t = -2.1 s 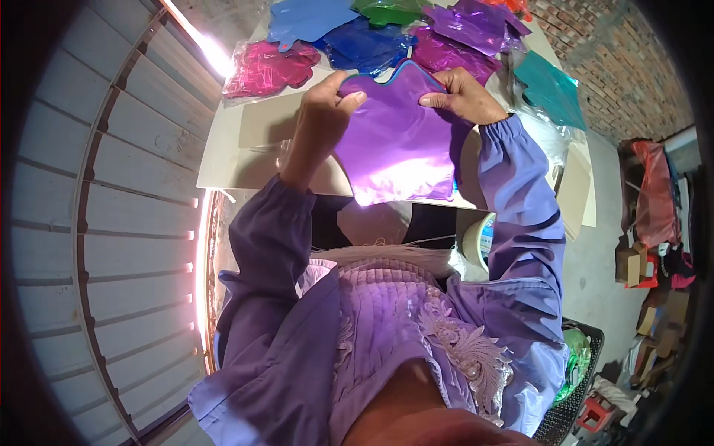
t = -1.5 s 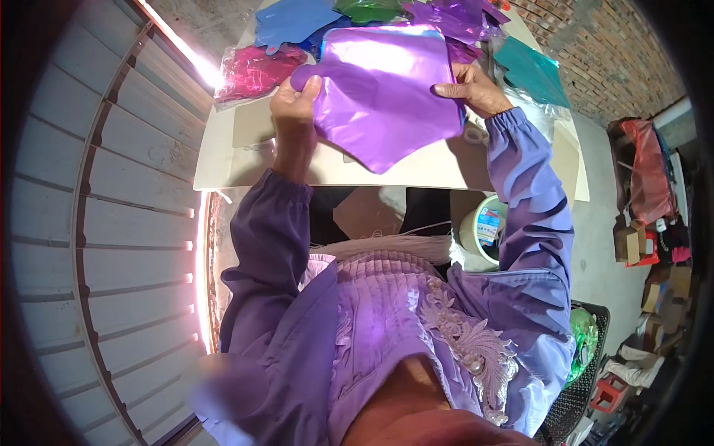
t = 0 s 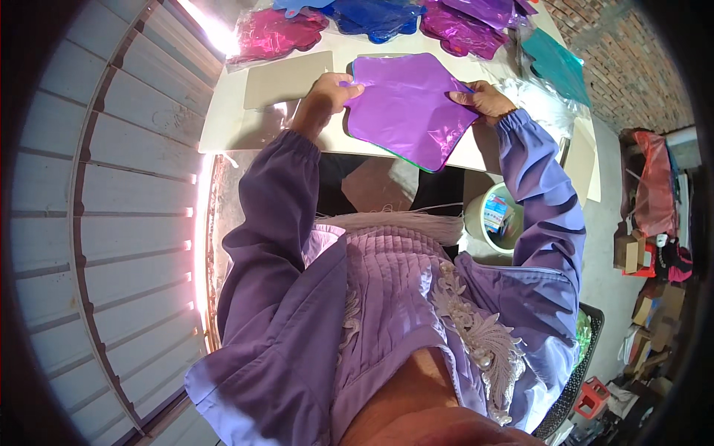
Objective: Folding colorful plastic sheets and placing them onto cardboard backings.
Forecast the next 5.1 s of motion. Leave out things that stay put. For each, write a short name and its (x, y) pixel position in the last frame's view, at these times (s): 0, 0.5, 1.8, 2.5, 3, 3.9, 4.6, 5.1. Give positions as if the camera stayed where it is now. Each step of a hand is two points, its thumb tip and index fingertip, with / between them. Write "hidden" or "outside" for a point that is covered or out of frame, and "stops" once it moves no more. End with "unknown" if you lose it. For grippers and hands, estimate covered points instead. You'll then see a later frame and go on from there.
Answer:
stack of colorful foil sheets with purple and pink faces: (408, 108) (414, 97) (400, 102) (398, 100) (407, 105) (395, 102) (386, 100) (385, 99)
left hand: (371, 88)/(354, 83) (369, 77)/(369, 81) (353, 70)/(343, 77) (358, 73)/(347, 70) (389, 91)/(389, 70) (383, 108)/(391, 89) (326, 79)/(329, 61) (328, 106)/(332, 83)
right hand: (449, 93)/(450, 91) (464, 91)/(461, 91) (447, 92)/(449, 91) (436, 123)/(442, 86) (415, 160)/(420, 122) (406, 161)/(406, 129) (400, 159)/(401, 127) (397, 155)/(400, 124)

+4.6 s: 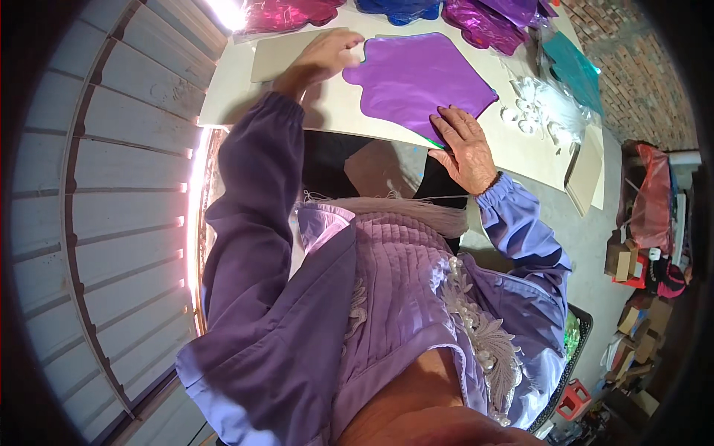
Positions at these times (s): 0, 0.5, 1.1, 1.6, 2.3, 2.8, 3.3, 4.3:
left hand: (356, 52)/(360, 34) (355, 83)/(361, 57) (358, 52)/(359, 43) (358, 52)/(363, 44) (359, 52)/(367, 46) (358, 42)/(360, 40) (358, 47)/(358, 46) (382, 64)/(383, 45)
right hand: (433, 151)/(438, 116) (430, 146)/(437, 112) (430, 147)/(439, 113) (431, 146)/(441, 110) (469, 83)/(485, 61) (469, 83)/(486, 62) (469, 83)/(483, 63) (460, 147)/(458, 119)

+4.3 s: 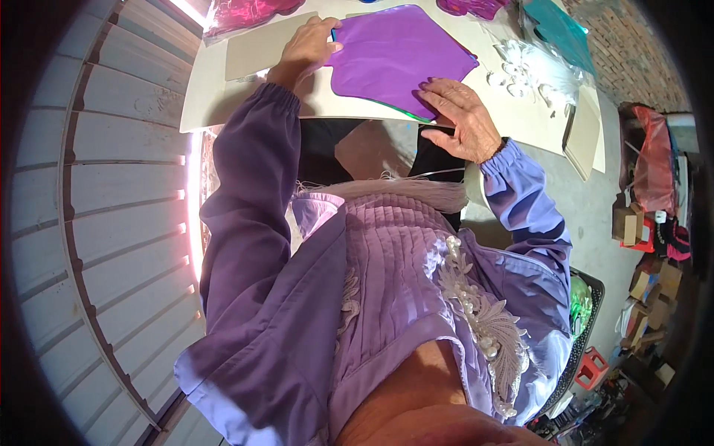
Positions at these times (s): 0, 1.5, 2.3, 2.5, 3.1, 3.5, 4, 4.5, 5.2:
stack of colorful foil sheets with purple and pink faces: (398, 60) (399, 99) (420, 102) (401, 91) (414, 58) (421, 54) (419, 46) (408, 32) (411, 30)
left hand: (338, 44)/(337, 24) (381, 125)/(384, 105) (397, 130)/(402, 106) (384, 121)/(388, 99) (389, 91)/(402, 69) (400, 89)/(418, 70) (398, 89)/(410, 65) (403, 83)/(404, 59) (398, 49)/(393, 34)
right hand: (434, 122)/(427, 90) (431, 169)/(432, 153) (440, 178)/(447, 165) (432, 166)/(441, 159) (454, 126)/(451, 105) (461, 113)/(448, 91) (453, 102)/(438, 87) (460, 65)/(454, 36) (450, 44)/(453, 51)

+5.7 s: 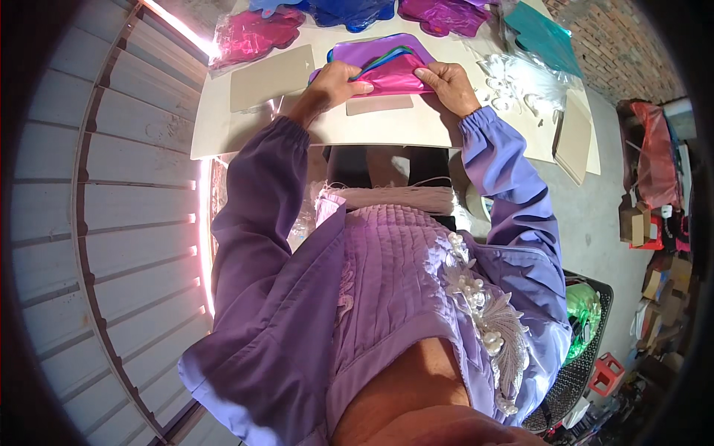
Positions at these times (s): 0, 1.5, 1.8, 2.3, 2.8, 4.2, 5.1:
stack of colorful foil sheets with purple and pink faces: (384, 67) (375, 87) (377, 88) (376, 79) (379, 75) (385, 79) (392, 86)
left hand: (372, 89)/(365, 81) (324, 59)/(319, 62) (335, 60)/(337, 65) (331, 45)/(332, 52) (338, 48)/(342, 45) (343, 49)/(346, 48) (319, 88)/(329, 56)
right hand: (417, 73)/(425, 83) (430, 71)/(433, 73) (425, 67)/(426, 69) (430, 60)/(427, 62) stops

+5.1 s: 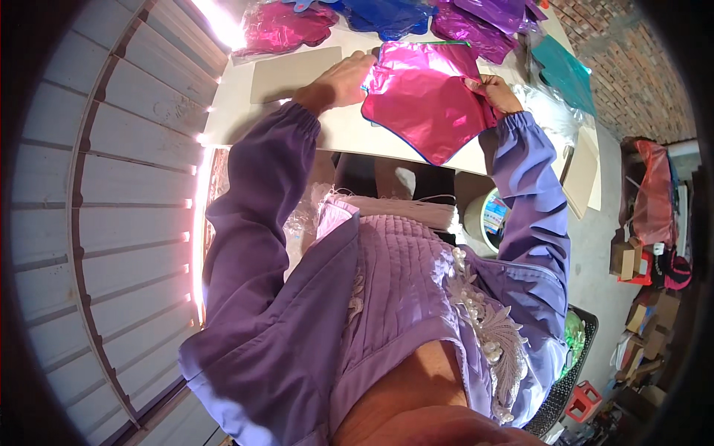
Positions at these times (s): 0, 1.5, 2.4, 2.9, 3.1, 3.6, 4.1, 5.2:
left hand: (361, 88)/(374, 60) (392, 47)/(394, 48) (365, 113)/(374, 107) (348, 97)/(356, 73) (345, 98)/(356, 77) (345, 93)/(356, 76) (345, 77)/(355, 57) (362, 61)/(358, 54)
right hand: (466, 81)/(464, 85) (479, 68)/(481, 75) (471, 134)/(454, 113) (466, 137)/(446, 118) (460, 136)/(444, 118) (458, 131)/(440, 116) (456, 128)/(438, 114) (466, 131)/(449, 111)

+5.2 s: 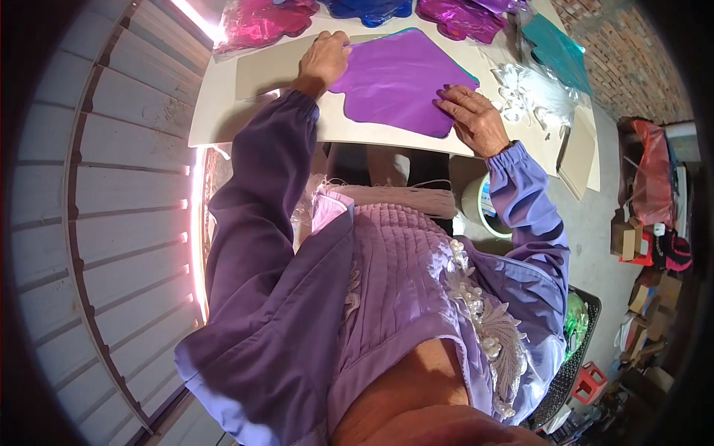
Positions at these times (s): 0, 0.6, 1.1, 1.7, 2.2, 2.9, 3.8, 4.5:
stack of colorful foil sheets with purple and pink faces: (404, 81) (394, 87) (391, 89) (392, 88) stops
left hand: (347, 48)/(343, 42) (329, 93)/(331, 71) (332, 102)/(332, 78) (333, 102)/(329, 78) (313, 84)/(311, 64) (320, 65)/(324, 65) (325, 63)/(333, 58) (331, 109)/(347, 83)
right hand: (462, 120)/(442, 100) (453, 127)/(433, 111) (456, 132)/(429, 105) (456, 128)/(429, 103) (454, 130)/(428, 109) (451, 130)/(423, 109) (453, 133)/(424, 110) (457, 123)/(433, 108)

